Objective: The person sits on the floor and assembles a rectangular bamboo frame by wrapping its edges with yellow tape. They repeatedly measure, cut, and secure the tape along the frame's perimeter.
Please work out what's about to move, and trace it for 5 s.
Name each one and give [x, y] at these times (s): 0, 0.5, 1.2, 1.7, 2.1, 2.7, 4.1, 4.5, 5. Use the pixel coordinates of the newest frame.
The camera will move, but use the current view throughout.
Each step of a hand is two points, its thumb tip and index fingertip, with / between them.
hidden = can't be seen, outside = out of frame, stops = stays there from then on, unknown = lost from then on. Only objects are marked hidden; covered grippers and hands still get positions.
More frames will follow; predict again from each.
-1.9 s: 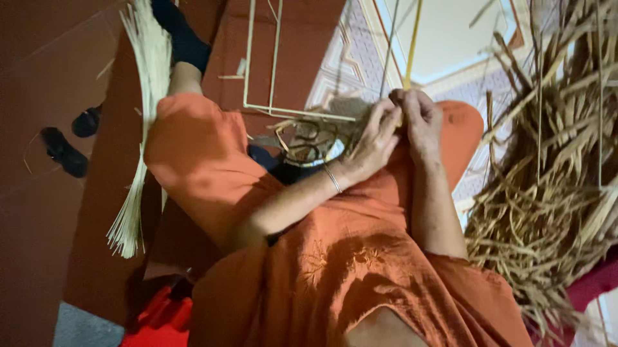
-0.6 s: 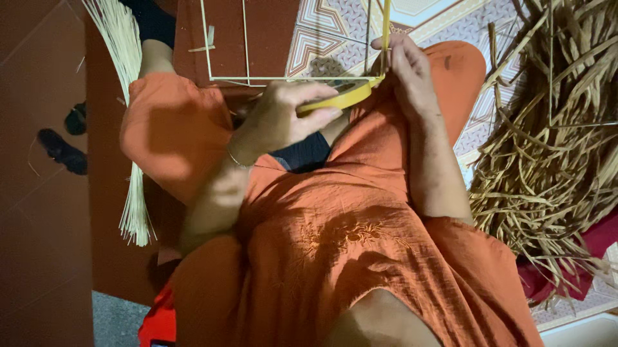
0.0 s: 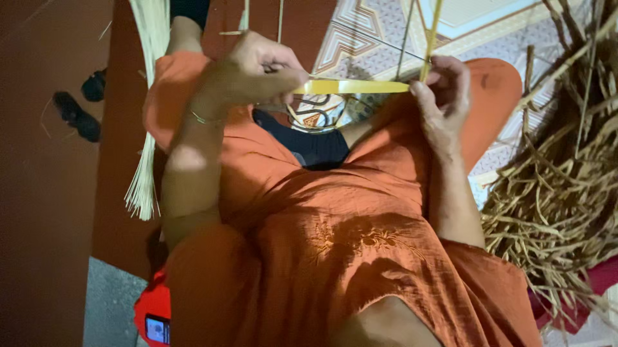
rectangular basket frame: [338, 34] [357, 21] [353, 19] [343, 24] [340, 17] outside outside outside outside
yellow tape roll: [301, 87] [232, 70] [226, 67] [216, 73] [207, 69] [216, 105] hidden hidden hidden
left hand: [301, 81]/[298, 88] [240, 73]/[230, 72] [259, 64]/[231, 63] [275, 83]/[258, 76] [268, 69]/[255, 74] [275, 99]/[264, 105] [415, 44]/[399, 46] [412, 43]/[398, 49] [406, 41]/[396, 49]
right hand: [415, 84]/[437, 63] [434, 79]/[450, 75] [436, 80]/[452, 76] [392, 95]/[390, 80] [351, 82]/[352, 77] [359, 64]/[370, 60] outside outside outside

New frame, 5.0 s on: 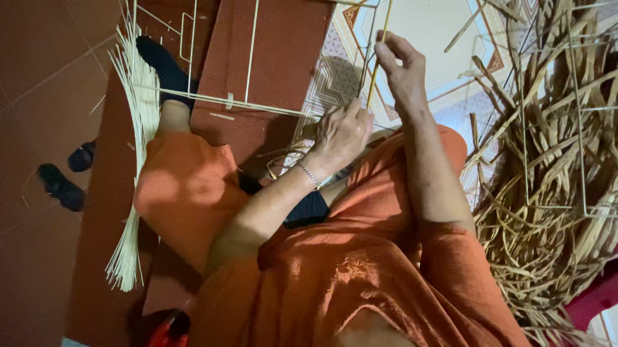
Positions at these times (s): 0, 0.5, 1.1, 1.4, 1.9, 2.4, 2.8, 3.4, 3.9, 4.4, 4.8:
rectangular basket frame: [259, 40] [263, 54] [263, 64] [263, 64] [280, 59] [301, 55] [323, 54] [332, 58] [342, 51] [335, 57] [334, 61]
yellow tape roll: hidden [352, 144] [343, 152] [331, 143] [337, 123] [363, 110] [323, 118] [232, 115] [187, 110] [186, 104] [184, 115]
left hand: [370, 117]/[362, 123] [350, 151]/[352, 119] [364, 180]/[357, 167] [355, 174]/[342, 169] [365, 138]/[346, 135] [375, 126]/[354, 125] [321, 115]/[314, 127] [214, 108]/[220, 111] [211, 99]/[180, 102] [211, 94]/[185, 99] [209, 98]/[211, 95]
right hand: [378, 47]/[380, 37] [369, 80]/[363, 97] [373, 77]/[364, 98] [373, 80]/[363, 96] [396, 89]/[390, 83] [417, 93]/[422, 77] [437, 86]/[443, 75] [448, 81]/[454, 70] [458, 77]/[461, 67] [458, 77]/[462, 67] [455, 81]/[462, 73]

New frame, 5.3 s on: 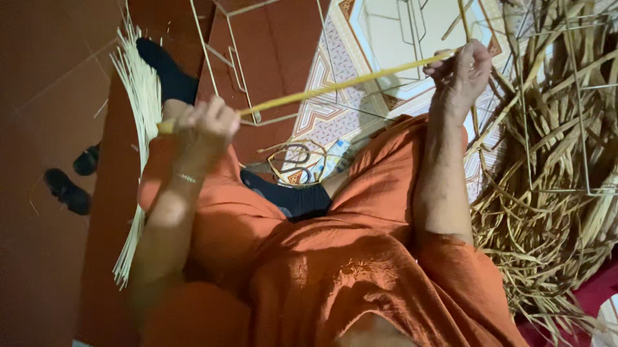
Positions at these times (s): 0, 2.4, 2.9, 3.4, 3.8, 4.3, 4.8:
rectangular basket frame: [333, 43] [306, 47] [304, 42] outside outside outside outside
left hand: [236, 111]/[226, 119] [234, 161]/[228, 157] [233, 159]/[222, 159] [263, 117]/[261, 117] [280, 101]/[270, 107] stops

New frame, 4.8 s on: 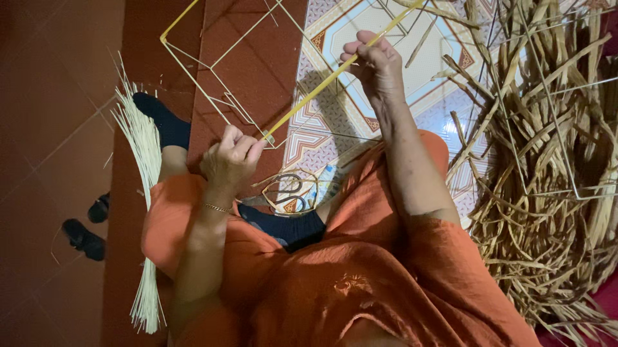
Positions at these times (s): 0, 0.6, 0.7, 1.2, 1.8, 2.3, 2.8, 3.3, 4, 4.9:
rectangular basket frame: [290, 34] [294, 32] [295, 32] [297, 31] [298, 20] [297, 24] [291, 35] [278, 57] [289, 59] [286, 44]
right hand: [362, 49]/[360, 37] [365, 48]/[359, 39] [362, 46]/[358, 34] [368, 37]/[365, 40] outside outside [412, 10]/[402, 11] [374, 33]/[371, 29] [350, 61]/[358, 50] [385, 24]/[375, 23]

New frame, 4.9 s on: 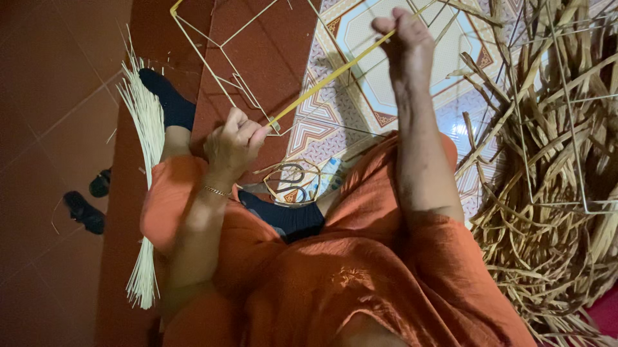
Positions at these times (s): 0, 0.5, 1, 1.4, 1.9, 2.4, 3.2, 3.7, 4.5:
rectangular basket frame: [299, 29] [298, 46] [301, 52] [307, 50] [307, 48] [308, 50] [296, 64] [301, 82] [321, 81]
yellow tape roll: hidden hidden [225, 143] [225, 142] [225, 141] [226, 143] [309, 143] [313, 167] [333, 153]
left hand: [269, 127]/[257, 134] [272, 127]/[260, 135] [276, 127]/[273, 118] [270, 123]/[270, 123] [281, 124]/[270, 123] [281, 124]/[272, 123] [329, 142]/[315, 119] [313, 190]/[316, 175] [339, 177]/[332, 164]
right hand: [404, 15]/[394, 13] [410, 29]/[408, 43] [350, 65]/[340, 63] [340, 76]/[333, 62] [340, 73]/[340, 71] [344, 69]/[342, 72] [339, 98]/[334, 109] [360, 87]/[351, 100] [375, 130]/[384, 98]

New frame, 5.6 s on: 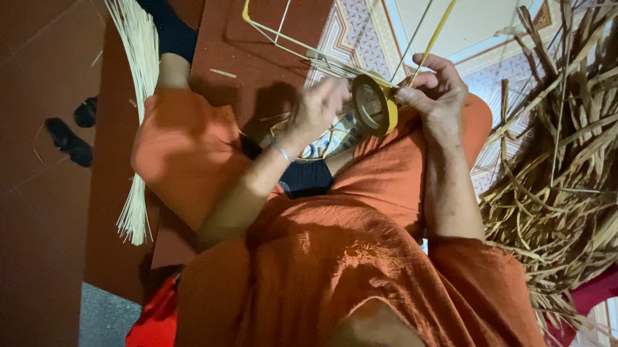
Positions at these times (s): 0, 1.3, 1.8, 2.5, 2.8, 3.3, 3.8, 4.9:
rectangular basket frame: [348, 29] [360, 17] [391, 7] outside outside outside [390, 0] outside
yellow tape roll: [373, 105] [329, 71] [302, 41] [255, 1] [256, 1] [266, 18] [269, 58] [267, 65]
left hand: [345, 89]/[346, 89] [332, 82]/[331, 75] [292, 31]/[295, 36] [283, 4]/[255, 0] [286, 1]/outside [291, 7]/[294, 7] [300, 49]/[315, 44] [316, 52]/[318, 48]
right hand: [401, 89]/[417, 59] [430, 67]/[447, 39] [460, 47]/[478, 18] [469, 44]/[484, 15] [467, 45]/[484, 17] [474, 40]/[488, 10] [493, 16]/[509, 4] outside/[493, 4]

